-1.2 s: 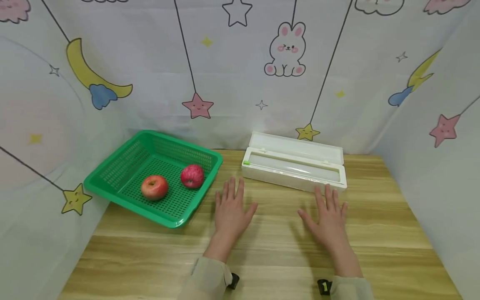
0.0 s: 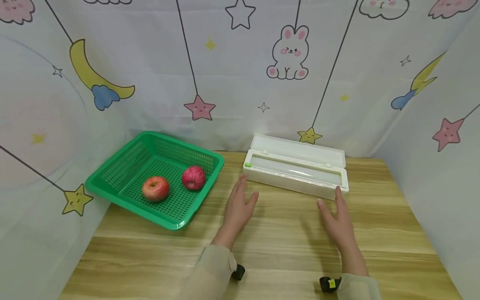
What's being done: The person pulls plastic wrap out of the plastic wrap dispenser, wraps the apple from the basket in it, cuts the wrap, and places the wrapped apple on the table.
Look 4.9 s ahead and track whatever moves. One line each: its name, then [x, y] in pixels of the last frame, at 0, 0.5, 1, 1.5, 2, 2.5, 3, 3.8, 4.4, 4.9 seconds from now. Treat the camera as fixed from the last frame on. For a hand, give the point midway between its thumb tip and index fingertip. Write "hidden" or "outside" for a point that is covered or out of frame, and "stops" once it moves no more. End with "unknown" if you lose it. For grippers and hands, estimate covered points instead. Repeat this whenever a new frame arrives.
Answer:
left hand: [247, 182] [247, 178] [247, 174] [245, 172] [246, 174] [247, 175] [246, 173] [248, 169] [249, 162] [250, 157]
right hand: [323, 192] [336, 194] [338, 194] [332, 193] [330, 194] [322, 194] [326, 195] [331, 185] [333, 178] [336, 175]

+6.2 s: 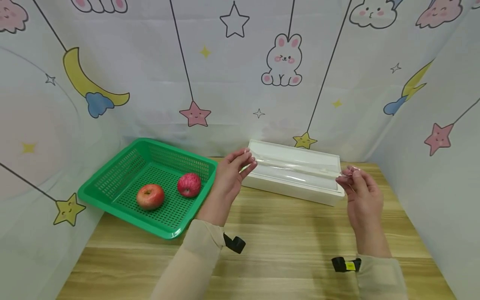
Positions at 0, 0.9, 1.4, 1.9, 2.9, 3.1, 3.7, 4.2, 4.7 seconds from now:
clear plastic wrap sheet: [296, 169] [301, 164] [303, 163] [304, 162] [301, 185] [300, 196] [294, 219] [290, 230] [286, 236]
left hand: [245, 152] [244, 142] [241, 137] [238, 131] [232, 171] [232, 185] [236, 226] [231, 247] [223, 256]
right hand: [345, 169] [364, 162] [372, 161] [383, 158] [375, 200] [372, 212] [358, 248] [340, 269] [334, 288]

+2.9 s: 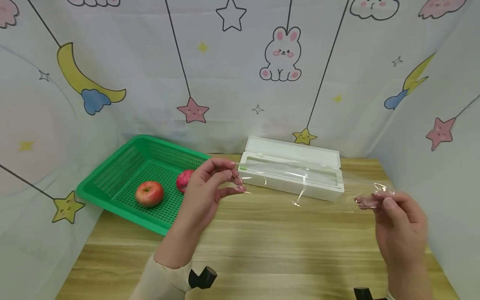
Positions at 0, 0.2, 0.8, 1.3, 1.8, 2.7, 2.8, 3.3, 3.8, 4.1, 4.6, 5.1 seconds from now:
clear plastic wrap sheet: [300, 182] [299, 193] [293, 216] [289, 227] [285, 233] [280, 237] stops
left hand: [230, 168] [229, 182] [234, 224] [230, 244] [222, 254] [216, 261] [215, 260] [221, 245] [233, 256] [235, 258] [234, 243] [222, 212]
right hand: [375, 197] [372, 209] [357, 246] [339, 266] [333, 285] [330, 277] [328, 268] [310, 255] [314, 267] [321, 265] [315, 246] [303, 229]

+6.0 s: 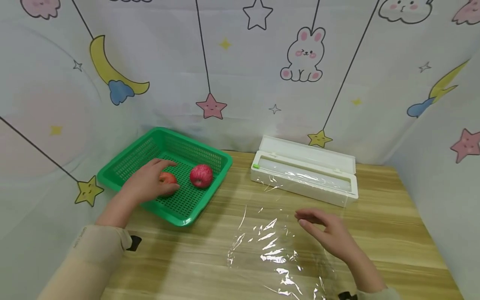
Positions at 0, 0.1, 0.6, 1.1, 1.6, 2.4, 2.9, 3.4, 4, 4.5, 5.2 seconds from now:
red-yellow apple: [167, 182] [167, 182] [167, 182] [164, 184] [164, 184] [162, 181] [164, 171] [183, 166] [217, 174] [243, 188] [258, 193]
left hand: [176, 175] [172, 175] [161, 176] [161, 179] [162, 181] [159, 179] [163, 171] [182, 167] [215, 175] [238, 188] [254, 194]
right hand: [293, 216] [291, 215] [283, 215] [281, 216] [280, 217] [277, 216] [268, 208] [261, 198] [256, 189] [261, 186] [265, 190]

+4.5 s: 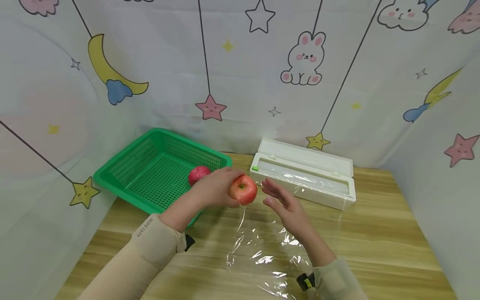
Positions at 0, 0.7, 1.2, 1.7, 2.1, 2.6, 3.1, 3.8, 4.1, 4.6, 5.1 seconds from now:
red-yellow apple: [243, 190] [259, 195] [267, 198] [273, 207] [280, 219] [285, 232] stops
left hand: [238, 189] [254, 195] [262, 196] [267, 206] [275, 217] [280, 230] [281, 231] [283, 229] [282, 229] [261, 236] [235, 259]
right hand: [261, 188] [265, 192] [268, 192] [275, 201] [282, 214] [286, 227] [288, 229] [289, 227] [290, 227] [299, 232] [299, 266]

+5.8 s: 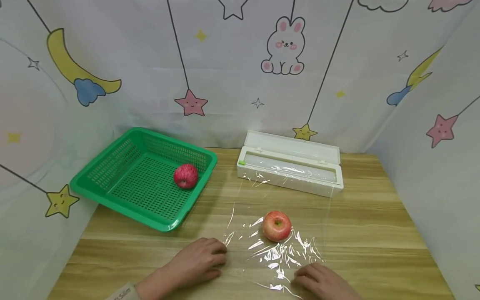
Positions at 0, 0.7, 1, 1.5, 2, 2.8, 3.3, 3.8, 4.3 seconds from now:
clear plastic wrap sheet: [277, 244] [277, 244] [277, 242] [277, 228] [279, 221] [282, 212] [283, 210] [284, 209] [287, 209]
left hand: [219, 264] [219, 261] [220, 260] [220, 249] [223, 233] [230, 207] [233, 204] [234, 204] [268, 221]
right hand: [289, 290] [295, 288] [296, 286] [297, 277] [301, 258] [306, 232] [306, 227] [306, 224] [307, 223]

